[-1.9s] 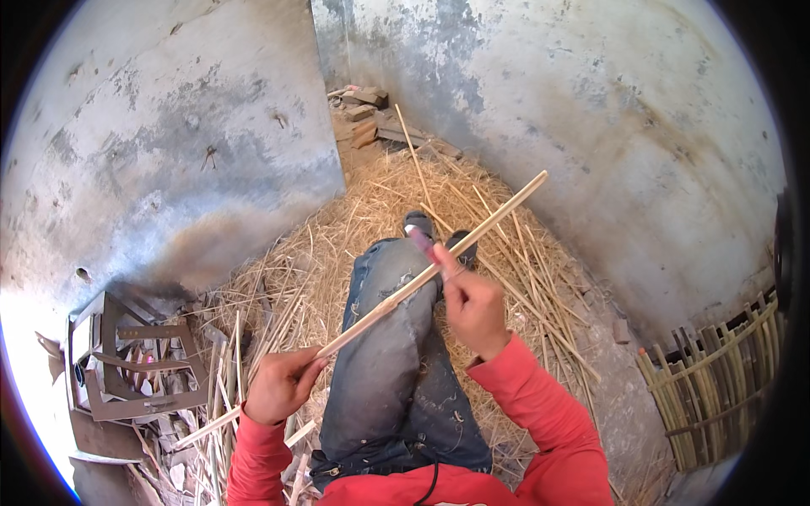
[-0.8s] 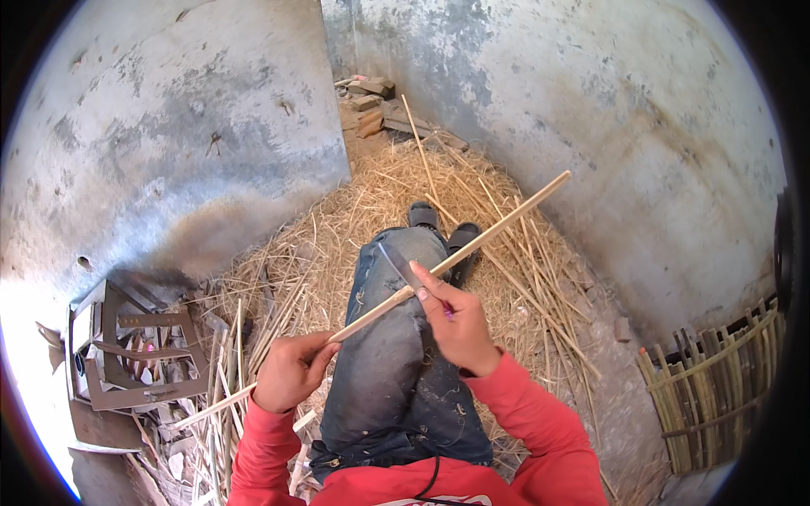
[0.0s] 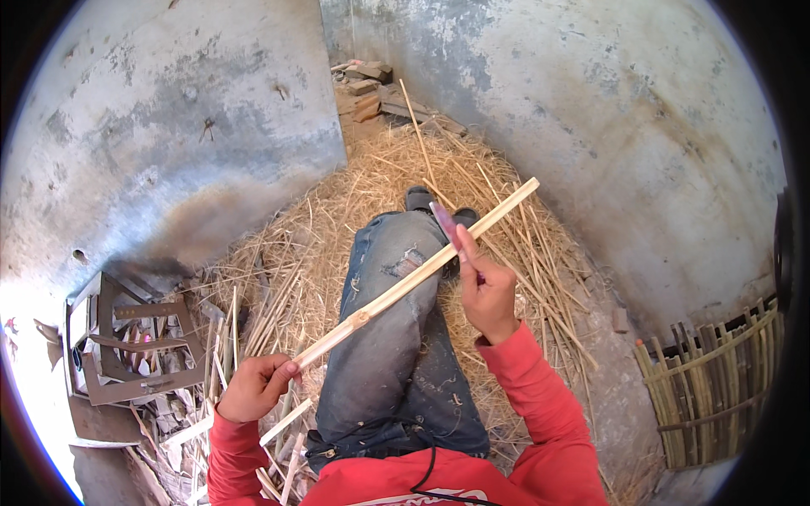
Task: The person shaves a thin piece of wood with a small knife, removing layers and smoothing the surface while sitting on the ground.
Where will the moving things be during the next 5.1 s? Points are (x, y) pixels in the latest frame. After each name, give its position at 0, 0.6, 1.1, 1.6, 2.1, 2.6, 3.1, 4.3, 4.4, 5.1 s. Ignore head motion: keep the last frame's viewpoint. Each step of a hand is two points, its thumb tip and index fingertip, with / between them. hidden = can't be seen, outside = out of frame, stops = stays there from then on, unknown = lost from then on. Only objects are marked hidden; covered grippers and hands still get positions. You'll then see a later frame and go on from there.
long thin bamboo strip: (362, 318) (374, 311) (391, 300) (394, 296) (402, 294) (402, 292) (397, 293) (327, 355) (324, 351) (331, 343)
small knife with pink handle: (454, 235) (488, 216) (426, 271) (416, 272) (472, 225) (454, 229) (431, 250) (503, 214) (503, 220) (482, 226)
left hand: (296, 366)/(298, 383) (306, 361)/(308, 378) (325, 352)/(327, 369) (328, 348)/(328, 365) (337, 346)/(338, 363) (338, 347)/(337, 364) (337, 348)/(337, 365) (255, 397)/(259, 409) (255, 396)/(259, 407) (263, 385)/(266, 396)
right hand: (474, 248)/(470, 219) (484, 242)/(490, 214) (444, 289)/(442, 263) (440, 294)/(435, 271) (476, 253)/(483, 221) (472, 252)/(472, 224) (448, 274)/(450, 246) (509, 230)/(513, 200) (509, 240)/(514, 211) (482, 250)/(487, 219)

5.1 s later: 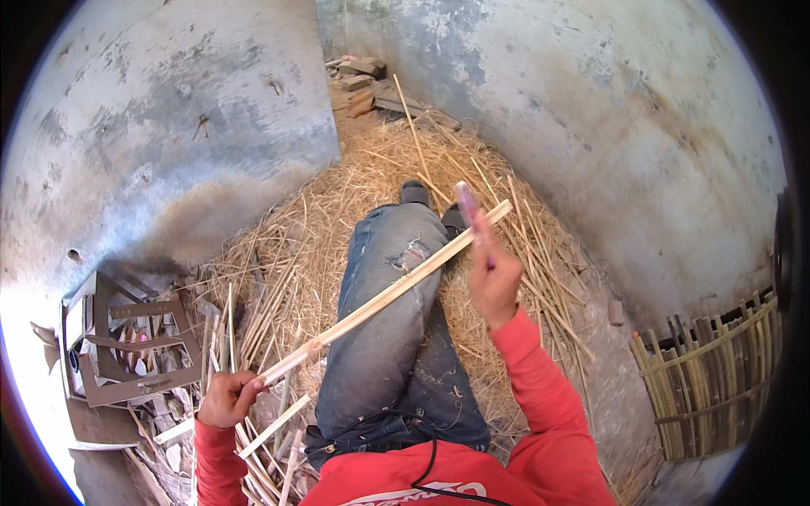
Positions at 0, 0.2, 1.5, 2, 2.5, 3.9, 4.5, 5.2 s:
long thin bamboo strip: (327, 338) (325, 336) (351, 322) (374, 307) (363, 322) (356, 327) (361, 322) (386, 303)
small knife with pink handle: (475, 218) (476, 215) (440, 261) (474, 225) (490, 217) (478, 222) (508, 209) (471, 235)
left hand: (260, 382)/(262, 393) (260, 382)/(264, 393) (289, 367)/(291, 378) (313, 354)/(315, 368) (294, 370)/(294, 397) (284, 370)/(275, 397) (293, 368)/(284, 396) (318, 353)/(308, 383)
right hand: (476, 241)/(480, 211) (483, 237)/(485, 207) (448, 278)/(448, 249) (473, 251)/(475, 225) (498, 244)/(501, 214) (497, 245)/(497, 218) (510, 235)/(517, 209) (464, 277)/(462, 252)

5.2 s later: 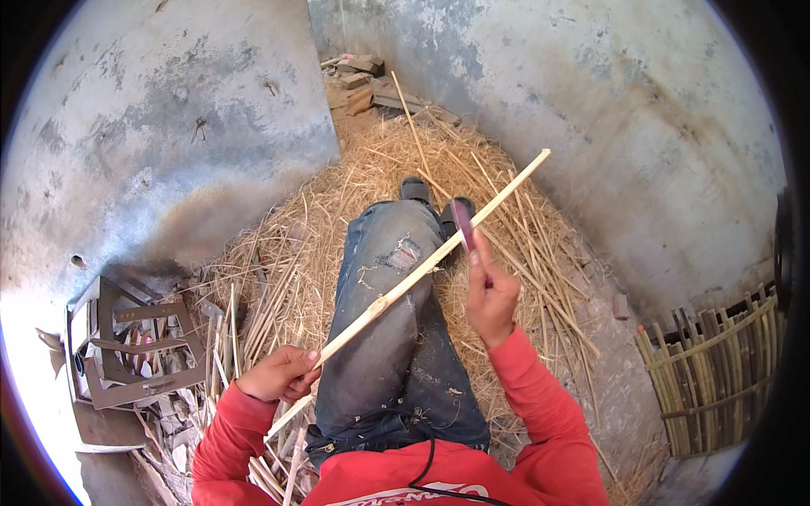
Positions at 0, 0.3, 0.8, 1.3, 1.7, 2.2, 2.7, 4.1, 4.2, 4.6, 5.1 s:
long thin bamboo strip: (382, 302) (386, 299) (387, 299) (398, 297) (384, 306) (358, 330) (366, 324) (337, 332) (330, 328) (251, 293) (268, 302)
small knife with pink handle: (467, 233) (448, 246) (450, 258) (441, 277) (525, 246) (467, 233) (490, 210) (532, 177) (541, 177) (444, 275) (517, 232)
left hand: (315, 353)/(305, 383) (322, 347)/(311, 378) (323, 348)/(317, 380) (337, 352)/(337, 377) (319, 366)/(321, 389) (294, 380)/(292, 401) (306, 370)/(302, 392) (270, 384)/(267, 409) (263, 383)/(262, 410) (229, 370)/(238, 399) (241, 374)/(249, 404)
right hand: (460, 275)/(458, 250) (446, 284)/(437, 278) (449, 293)/(454, 257) (410, 301)/(456, 241) (512, 261)/(515, 240) (487, 239)/(477, 250) (493, 235)/(483, 245) (533, 193)/(526, 212) (534, 195)/(526, 213) (407, 274)/(438, 274) (470, 234)/(491, 233)

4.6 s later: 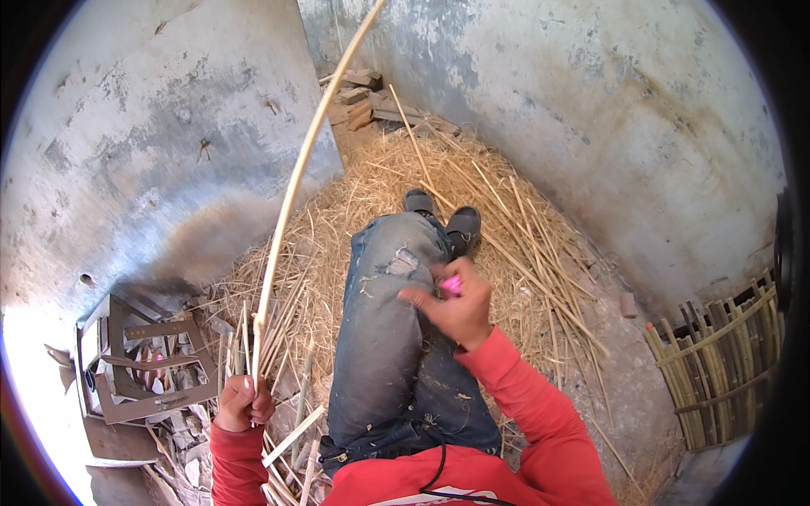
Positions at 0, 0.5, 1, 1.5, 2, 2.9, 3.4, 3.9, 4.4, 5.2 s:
long thin bamboo strip: (263, 306) (280, 314) (368, 309) (421, 261) (380, 146) (363, 170) (361, 193) (368, 172) (362, 167) (371, 196)
small knife with pink handle: (449, 282) (519, 236) (503, 206) (515, 80) (454, 75) (420, 111) (398, 145) (374, 186) (353, 188) hidden
left hand: (243, 380)/(253, 408) (255, 384)/(263, 414) (320, 388)/(309, 419) (375, 336)/(404, 324) (366, 164)/(378, 163) (357, 182)/(356, 204) (345, 205)/(340, 230) (348, 192)/(345, 218) (348, 179)/(351, 203) (351, 211)/(345, 239)
right hand: (413, 283)/(443, 281) (472, 241)/(493, 238) (482, 216)/(478, 205) (485, 103)/(476, 125) (443, 84)/(445, 103) (423, 117)/(441, 135) (470, 90)/(482, 118) (377, 189)/(407, 188) (367, 178)/(396, 180) (525, 93)/(531, 112)

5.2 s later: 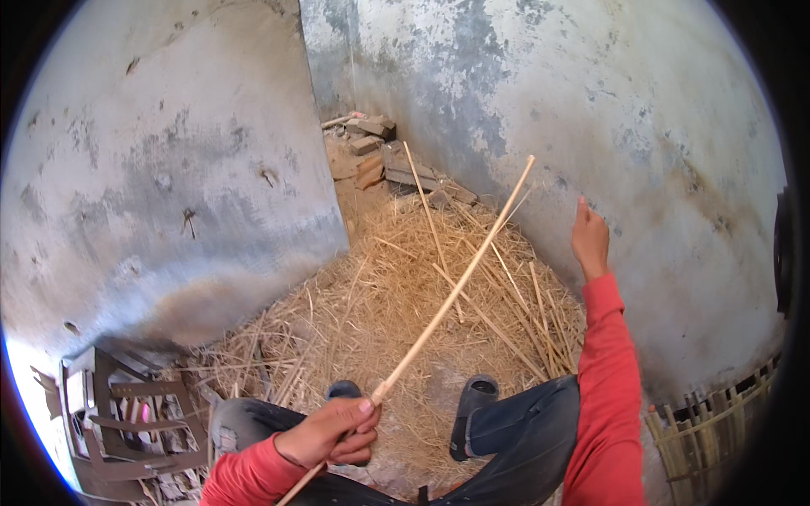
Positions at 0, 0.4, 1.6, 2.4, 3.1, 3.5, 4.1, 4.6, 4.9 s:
long thin bamboo strip: (391, 379) (392, 376) (379, 357) (393, 384) (390, 362) (387, 367) (397, 383) (403, 376) (401, 366)
small knife with pink handle: hidden hidden (370, 346) (534, 185) (400, 316) (440, 283) (545, 199) (497, 230) (464, 267)
left hand: (366, 400)/(359, 435) (373, 396)/(366, 426) (372, 383)/(368, 406) (377, 412)/(377, 428) (382, 387)/(378, 409) (367, 386)/(360, 418) (376, 401)/(365, 432) (388, 400)/(378, 425) (384, 392)/(375, 419)
right hand: (576, 200)/(577, 220) (518, 232)/(523, 248) (399, 350)/(405, 360) (545, 199)/(542, 225) (423, 321)/(428, 335) (421, 317)/(430, 309) (554, 216)/(544, 243) (509, 248)/(506, 269) (482, 281)/(484, 305)

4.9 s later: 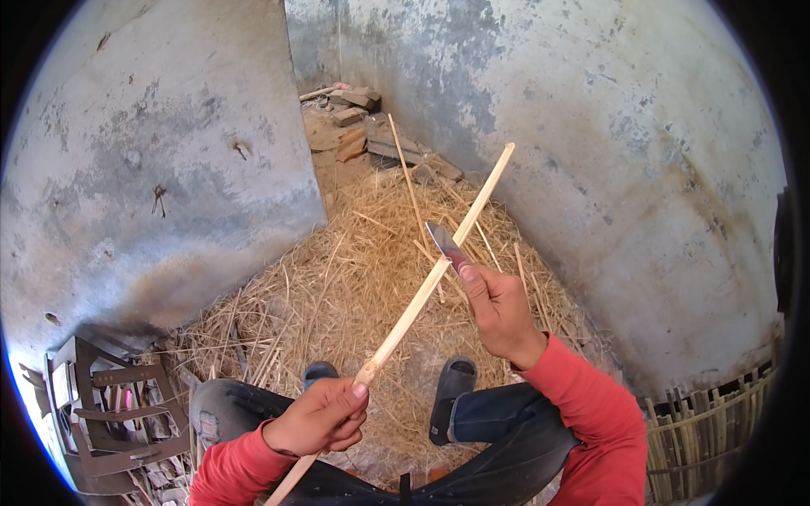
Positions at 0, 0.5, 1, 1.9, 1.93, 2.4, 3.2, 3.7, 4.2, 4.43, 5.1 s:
long thin bamboo strip: (378, 359) (368, 362) (375, 356) (372, 349) (372, 348) (372, 351) (385, 373) (397, 393) (399, 384) (402, 378) (382, 348)
small knife with pink handle: (451, 250) (427, 276) (399, 302) (405, 308) (400, 312) (386, 338) (502, 245) (554, 229) (552, 187) (517, 202) (360, 356)
left hand: (360, 388)/(350, 417) (350, 384)/(344, 416) (356, 379)/(352, 413) (363, 377)/(360, 403) (365, 377)/(362, 402) (365, 372)/(363, 393) (359, 393)/(352, 426) (373, 398)/(390, 422) (376, 402)/(399, 408) (378, 397)/(403, 395) (360, 375)/(384, 373)
right hand: (471, 267)/(471, 293) (449, 290)/(441, 308) (421, 312)/(418, 326) (391, 345)/(395, 336) (388, 351)/(391, 340) (391, 366)/(396, 362) (477, 250)/(465, 259) (538, 221)/(516, 230) (563, 207)/(551, 240) (532, 219)/(526, 244) (387, 362)/(392, 372)

